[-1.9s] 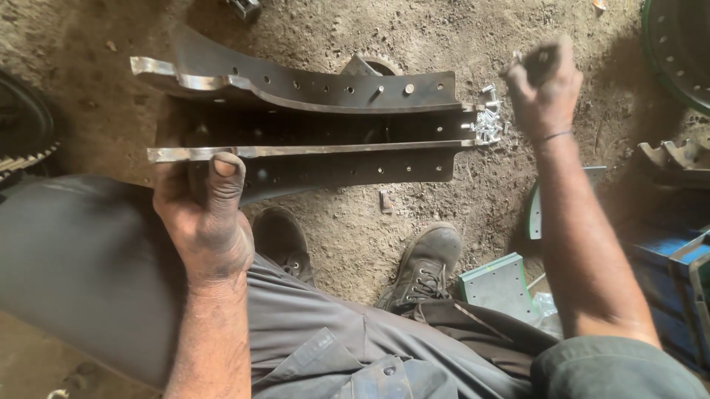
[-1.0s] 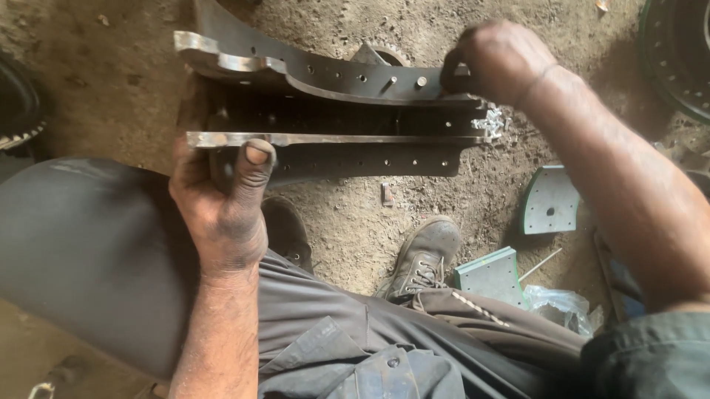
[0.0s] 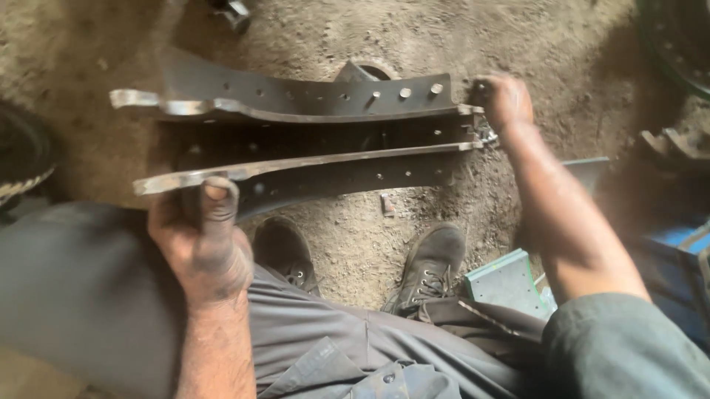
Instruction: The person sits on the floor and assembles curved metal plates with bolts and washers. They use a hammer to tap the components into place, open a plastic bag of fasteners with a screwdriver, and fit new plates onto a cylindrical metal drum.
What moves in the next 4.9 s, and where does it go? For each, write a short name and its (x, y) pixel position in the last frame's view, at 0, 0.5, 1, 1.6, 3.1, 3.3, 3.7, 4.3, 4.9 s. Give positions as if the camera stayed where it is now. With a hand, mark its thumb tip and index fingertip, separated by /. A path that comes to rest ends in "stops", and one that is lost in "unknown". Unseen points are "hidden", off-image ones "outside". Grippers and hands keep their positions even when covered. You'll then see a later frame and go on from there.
small silver rivet: (436, 89) (430, 91) (427, 99) (428, 101) (443, 93) (441, 93) (445, 100) (441, 77) hidden
left hand: (223, 181)/(193, 139) (219, 182)/(190, 143) (223, 178)/(205, 159) (225, 181)/(200, 146) (212, 180)/(208, 179) (207, 177)/(205, 178) (222, 177)/(210, 171) (228, 184)/(143, 126) (262, 172)/(171, 109)
right hand: (490, 87)/(483, 75) (521, 110)/(521, 109) (390, 187)/(387, 176) (393, 195)/(378, 174) (388, 174)/(383, 168) (391, 174)/(388, 163) (383, 175)/(385, 160) (394, 173)/(390, 166) (396, 171)/(387, 158)

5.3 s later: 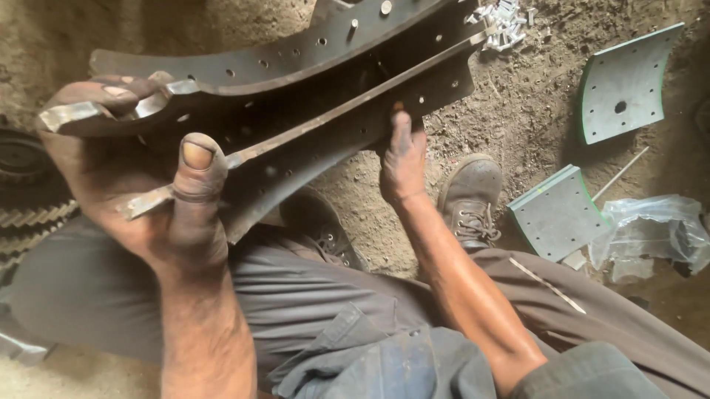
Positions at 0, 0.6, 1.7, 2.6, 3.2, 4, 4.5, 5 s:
curved steel brake shoe: (283, 109) (284, 110) (257, 125) (256, 129) (259, 123) (248, 129) (252, 130) (256, 126)
small silver rivet: hidden hidden (355, 131) (347, 140) (358, 129) (331, 138) (335, 141) (349, 134)
small silver rivet: hidden hidden (512, 70) (469, 83) (411, 101) hidden hidden (399, 106)
left hand: (210, 156)/(125, 117) (182, 144)/(131, 112) (204, 151)/(133, 113) (209, 149)/(144, 119) (205, 145)/(142, 118) (213, 150)/(156, 129) (216, 148)/(160, 128) (208, 146)/(154, 131)
right hand: (408, 112)/(399, 104) (400, 106)/(393, 107) (510, 82)/(519, 74) (456, 74)/(460, 73) (504, 43)/(499, 25) (437, 107)/(437, 103) (426, 97)/(434, 101) (442, 95)/(441, 96)

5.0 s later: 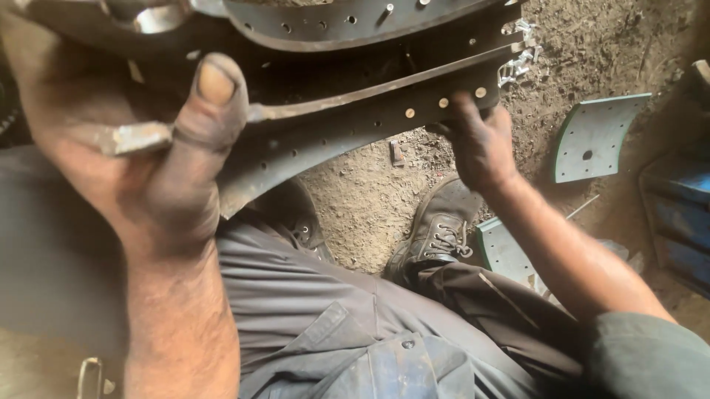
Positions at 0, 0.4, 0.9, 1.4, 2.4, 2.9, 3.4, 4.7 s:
curved steel brake shoe: (300, 78) (306, 73) (305, 79) (295, 82) (302, 80) (304, 69) (329, 71) (274, 52)
small silver rivet: (409, 113) (423, 107) (416, 115) (406, 117) (413, 109) (416, 105) (444, 115) (395, 91)
small silver rivet: (480, 92) (496, 86) (487, 95) (475, 97) (475, 95) (493, 88) (521, 99) (476, 76)
small silver rivet: (443, 103) (458, 96) (450, 105) (439, 107) (439, 104) (453, 96) (480, 106) (433, 83)
small silver rivet: hidden hidden hidden hidden hidden hidden (408, 123) (359, 99)
left hand: (238, 88)/(164, 51) (238, 85)/(164, 47) (234, 77)/(165, 48) (235, 76)/(168, 51) (248, 80)/(167, 42) (244, 89)/(151, 34) (241, 95)/(146, 21) (231, 101)/(150, 21)
right hand: (458, 100)/(452, 101) (514, 71)/(511, 53) (509, 84)/(506, 80) (488, 120)/(486, 115) (382, 150)/(381, 123) (379, 131)/(367, 135) (504, 66)/(498, 50) (354, 2)/(365, 2)

